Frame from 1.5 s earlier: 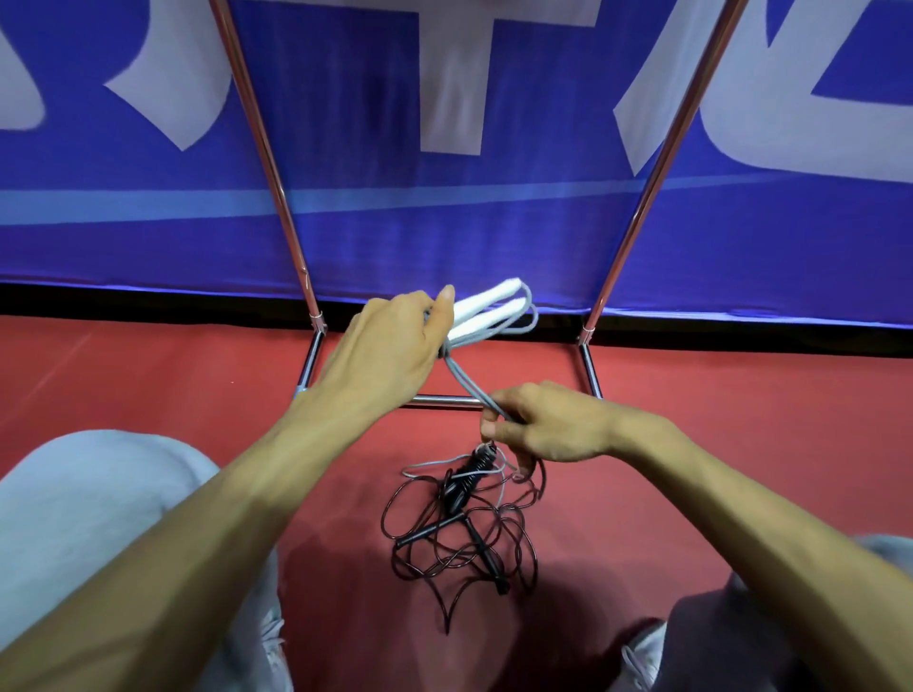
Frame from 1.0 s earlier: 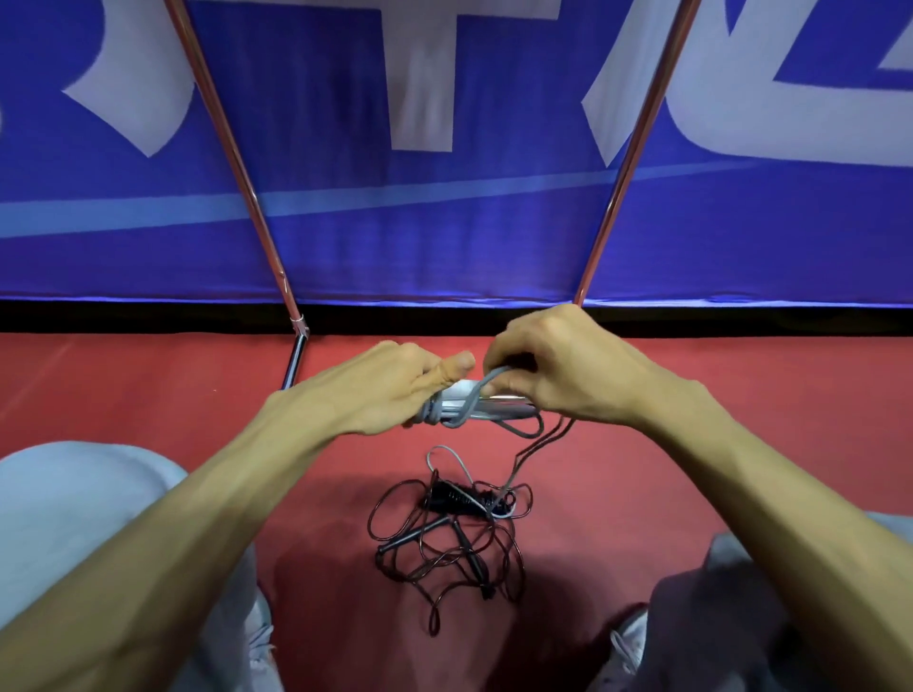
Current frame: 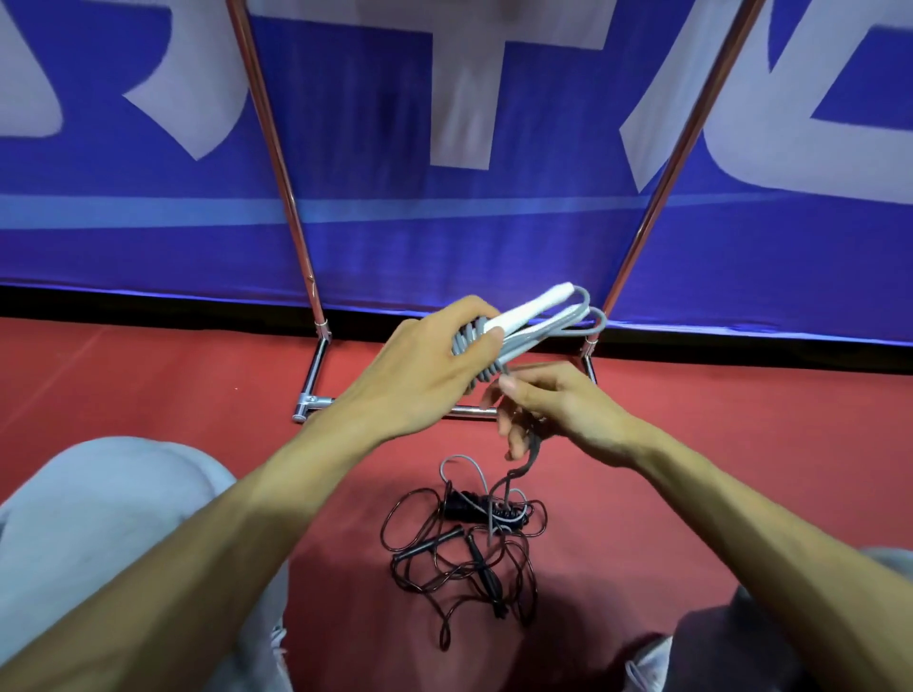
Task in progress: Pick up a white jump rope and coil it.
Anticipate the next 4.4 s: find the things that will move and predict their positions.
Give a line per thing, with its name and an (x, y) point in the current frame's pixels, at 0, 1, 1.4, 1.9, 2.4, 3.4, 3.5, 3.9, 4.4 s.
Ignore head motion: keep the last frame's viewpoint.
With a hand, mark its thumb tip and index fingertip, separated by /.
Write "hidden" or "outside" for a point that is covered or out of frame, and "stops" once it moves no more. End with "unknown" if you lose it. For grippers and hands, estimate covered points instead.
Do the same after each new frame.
white-handled jump rope with gray cord: (492, 342) (488, 411) (518, 435) (473, 336) (453, 324) (514, 415) (514, 407) (496, 367) (475, 348)
left hand: (500, 325)/(505, 330) (505, 359)/(450, 401) (550, 470)/(516, 452) (473, 304)/(468, 308) (474, 319)/(451, 324) (536, 442)/(489, 421) (540, 436)/(505, 416) (519, 322)/(512, 370) (473, 315)/(491, 272)
right hand: (494, 383)/(490, 408) (505, 388)/(508, 384) (511, 395)/(529, 393) (496, 378)/(505, 387) (489, 414)/(518, 423) (524, 382)/(532, 376) (526, 371)/(532, 375) (519, 358)/(521, 404) (511, 412)/(527, 435)

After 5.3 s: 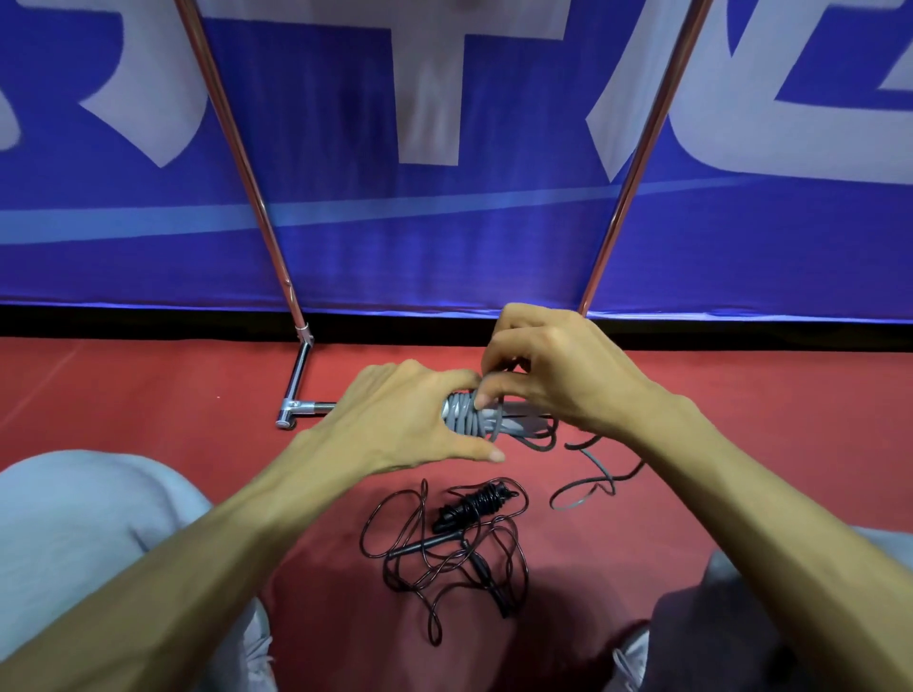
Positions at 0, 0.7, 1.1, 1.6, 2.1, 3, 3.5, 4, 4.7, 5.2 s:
white-handled jump rope with gray cord: (468, 415) (460, 366) (429, 329) (430, 374) (470, 419) (431, 320) (449, 365) (470, 395) (444, 343) (445, 362)
left hand: (508, 452)/(475, 397) (492, 377)/(497, 364) (460, 322)/(461, 304) (449, 383)/(446, 343) (495, 425)/(484, 401) (466, 310)/(462, 302) (473, 374)/(466, 337) (513, 409)/(494, 364) (481, 340)/(481, 263) (466, 371)/(460, 345)
right hand: (468, 396)/(486, 378) (473, 355)/(479, 397) (472, 344)/(485, 427) (469, 391)/(499, 394) (491, 378)/(497, 377) (468, 345)/(471, 401) (490, 397)/(512, 404) (497, 359)/(510, 352) (478, 356)/(502, 380) (500, 385)/(524, 394)

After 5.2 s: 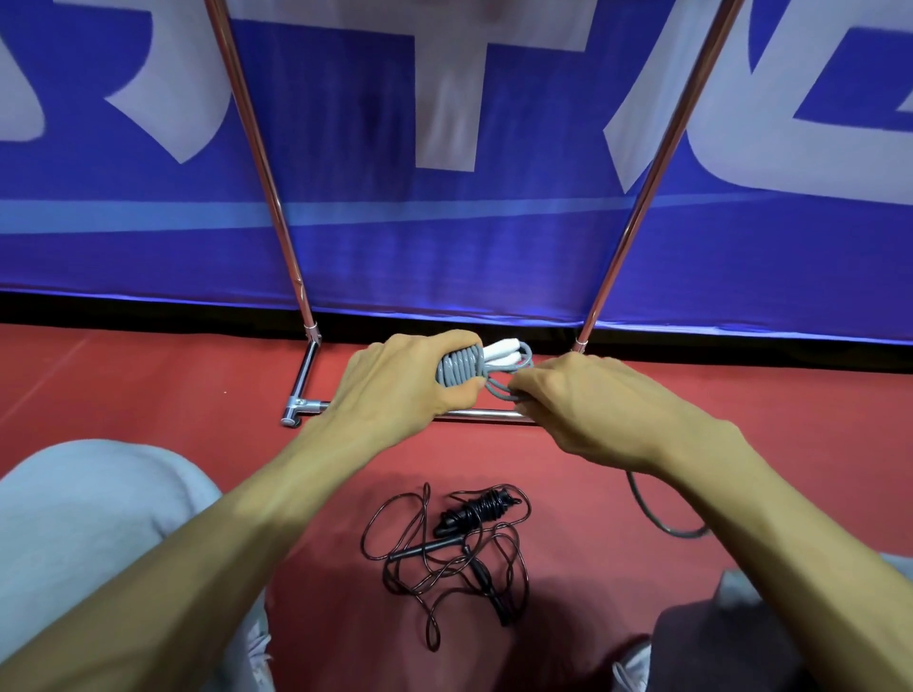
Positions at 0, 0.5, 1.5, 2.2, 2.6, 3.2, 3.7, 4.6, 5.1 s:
white-handled jump rope with gray cord: (459, 367) (480, 420) (450, 356) (459, 423) (465, 431) (451, 384) (453, 380) (446, 387) (441, 382)
left hand: (480, 377)/(475, 350) (526, 454)/(509, 400) (486, 352)/(478, 324) (477, 437)/(470, 408) (489, 459)/(501, 429) (516, 370)/(515, 354) (502, 338)/(510, 311) (484, 324)/(500, 339) (477, 311)/(498, 329)
right hand: (513, 392)/(537, 402) (502, 402)/(528, 387) (476, 396)/(513, 412) (509, 413)/(508, 408) (506, 389)/(511, 388) (506, 358)/(516, 389) (507, 361)/(502, 357) (517, 333)/(495, 309) (514, 329)/(499, 320)

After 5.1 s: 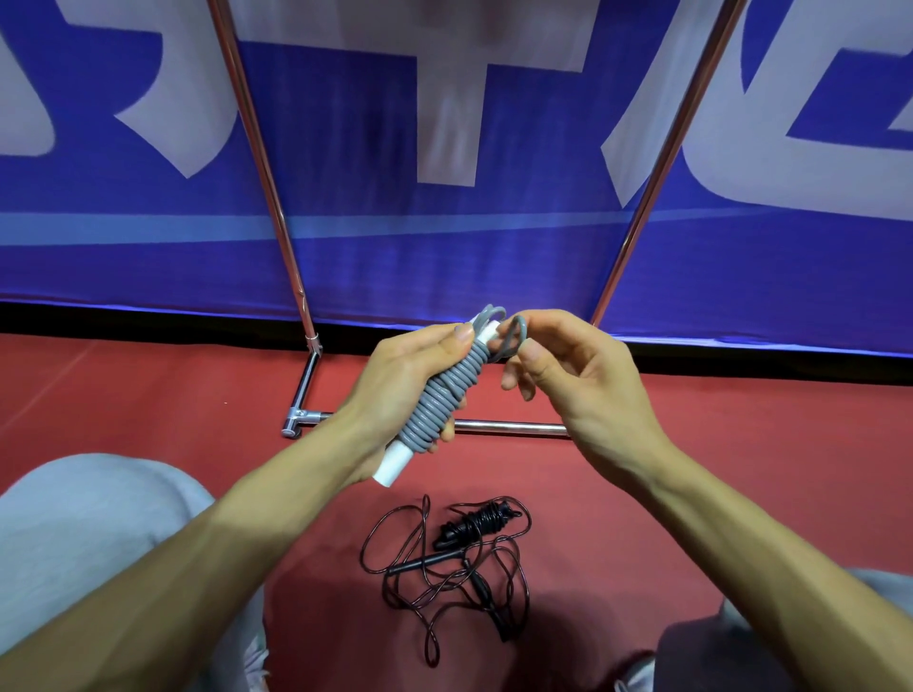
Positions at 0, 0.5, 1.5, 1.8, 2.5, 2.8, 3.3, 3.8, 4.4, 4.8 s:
white-handled jump rope with gray cord: (442, 395) (454, 392) (460, 388) (457, 409) (457, 419) (454, 404) (445, 391) (455, 400) (457, 400) (462, 418)
left hand: (478, 327)/(498, 343) (485, 335)/(492, 299) (497, 378)/(504, 329) (500, 386)/(510, 354) (502, 374)/(504, 368) (503, 380)/(493, 370) (487, 374)/(475, 362) (494, 356)/(476, 360) (489, 357)/(503, 305) (474, 355)/(501, 337)
right hand: (514, 344)/(499, 334) (516, 336)/(503, 341) (511, 345)/(530, 317) (511, 344)/(511, 322) (528, 353)/(524, 333) (512, 361)/(511, 343) (503, 374)/(492, 327) (513, 344)/(515, 318) (501, 345)/(508, 325) (498, 357)/(495, 351)

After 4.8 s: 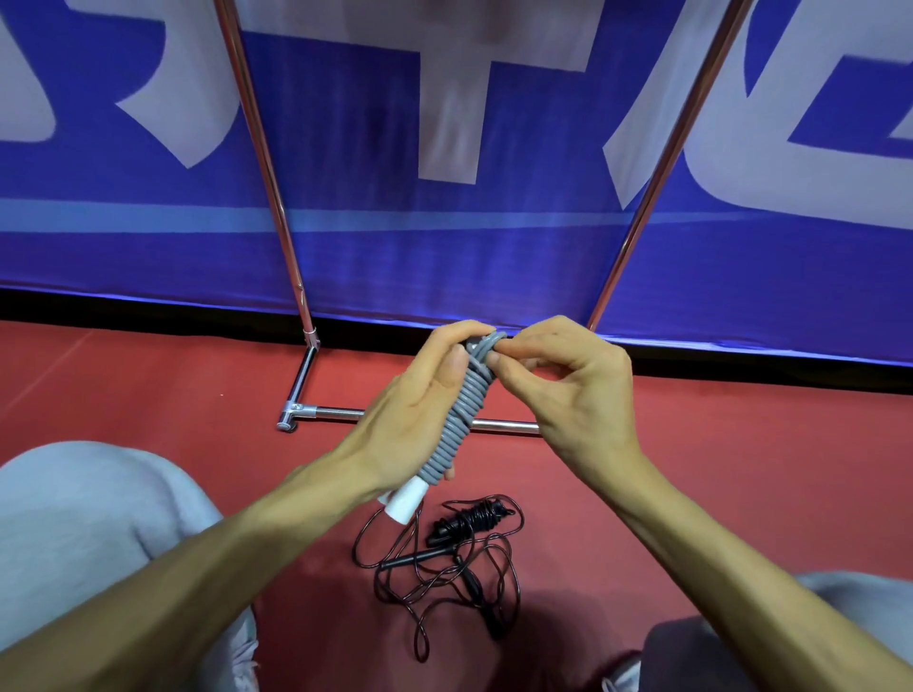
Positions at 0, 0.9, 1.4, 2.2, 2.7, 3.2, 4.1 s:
white-handled jump rope with gray cord: (455, 414) (456, 390) (467, 412) (453, 135) outside outside outside
left hand: (468, 351)/(496, 334) (476, 379)/(466, 348) unknown
right hand: (492, 353)/(490, 347) (484, 375)/(489, 382) (524, 335)/(521, 349) outside/(543, 25) outside outside outside

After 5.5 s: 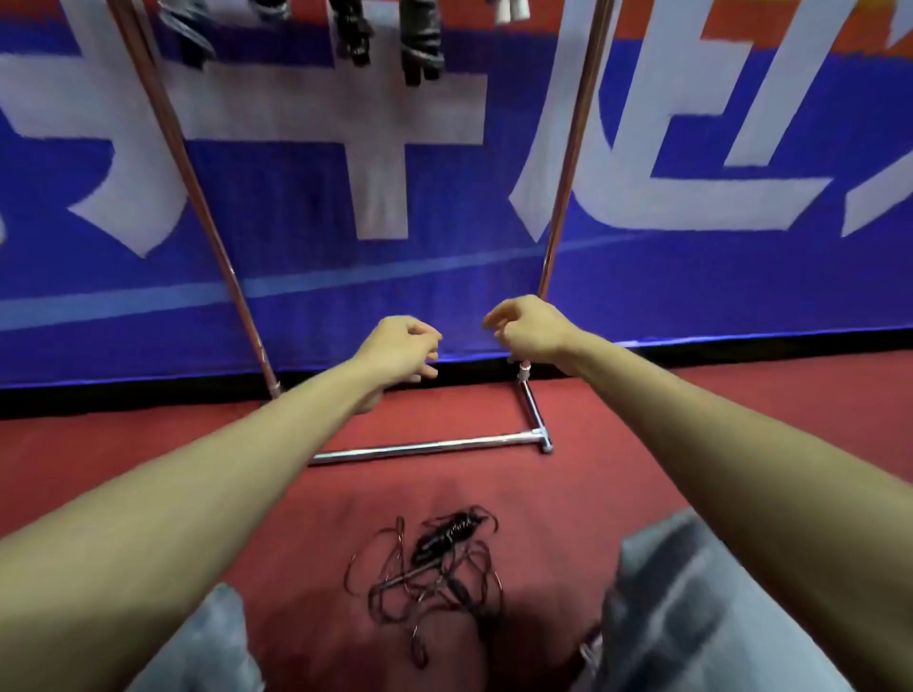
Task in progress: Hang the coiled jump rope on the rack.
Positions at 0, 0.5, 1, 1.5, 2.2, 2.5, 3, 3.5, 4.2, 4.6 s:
black-handled jump rope with brown cord: (425, 582) (425, 582) (413, 576) (412, 561) (351, 439) (387, 437) (423, 430) (404, 443) (382, 433) (359, 432)
left hand: (430, 343)/(442, 344) (388, 536)/(400, 539) (392, 603)/(391, 590) (386, 572)/(370, 573) (387, 351)/(384, 366) (365, 346)/(319, 346) (415, 408)/(399, 411) (432, 400)/(432, 417) (364, 333)/(371, 355) (348, 303)/(361, 319)
right hand: (509, 334)/(483, 330) (471, 522)/(462, 531) (454, 602)/(451, 608) (442, 548)/(430, 557) (401, 449)/(391, 428) (416, 400)/(412, 405) (448, 366)/(442, 364) (447, 369)/(428, 361) (495, 391)/(469, 378) (414, 460)/(399, 450)

